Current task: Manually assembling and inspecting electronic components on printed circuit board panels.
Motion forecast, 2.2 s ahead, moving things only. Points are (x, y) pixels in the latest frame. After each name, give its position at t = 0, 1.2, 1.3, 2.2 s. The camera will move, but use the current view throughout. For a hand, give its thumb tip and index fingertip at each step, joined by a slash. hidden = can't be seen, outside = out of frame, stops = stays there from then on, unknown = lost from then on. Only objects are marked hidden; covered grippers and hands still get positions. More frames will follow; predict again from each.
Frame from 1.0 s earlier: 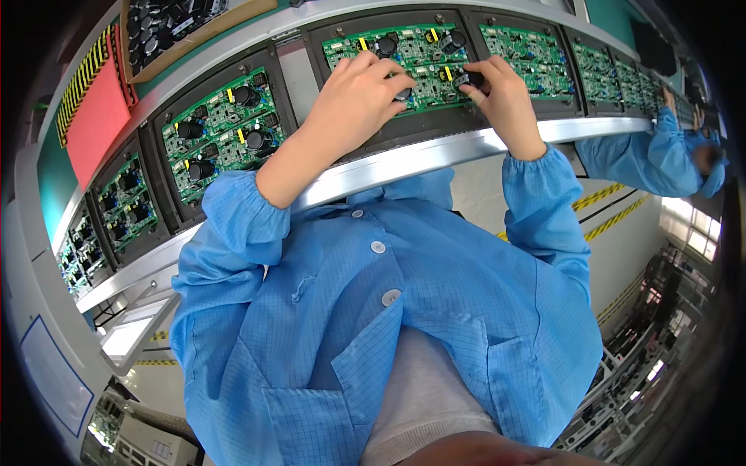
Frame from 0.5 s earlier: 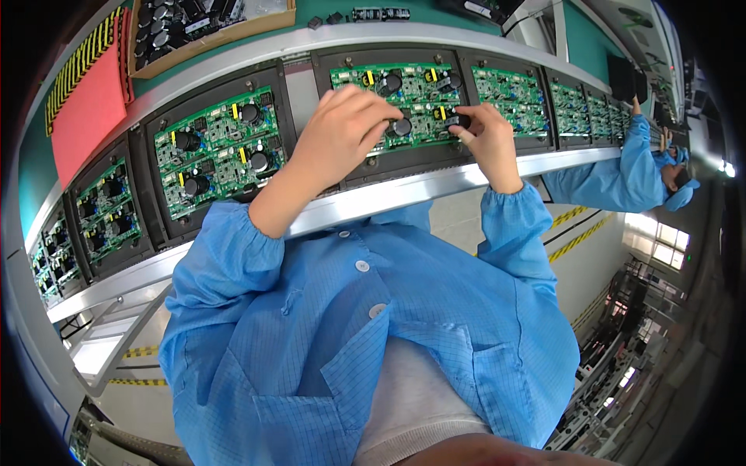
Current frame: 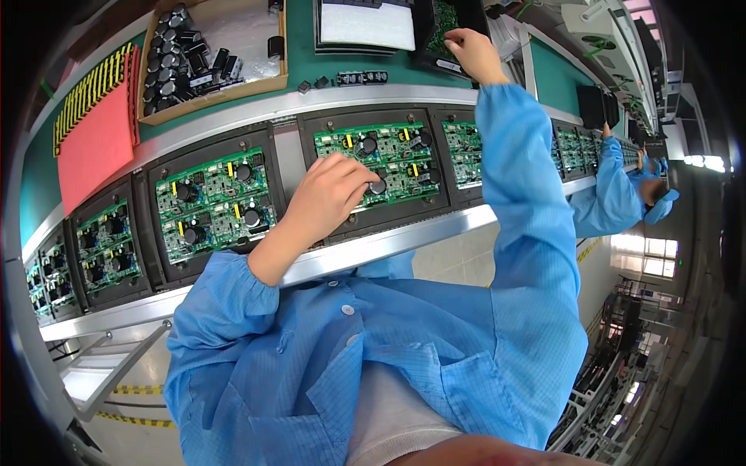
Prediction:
small green electronic component: hidden (480, 139) (481, 155) (479, 162)
right hand: (446, 43)/(446, 34) (486, 145)/(483, 138) (485, 160)/(484, 152) (479, 168)/(484, 160)

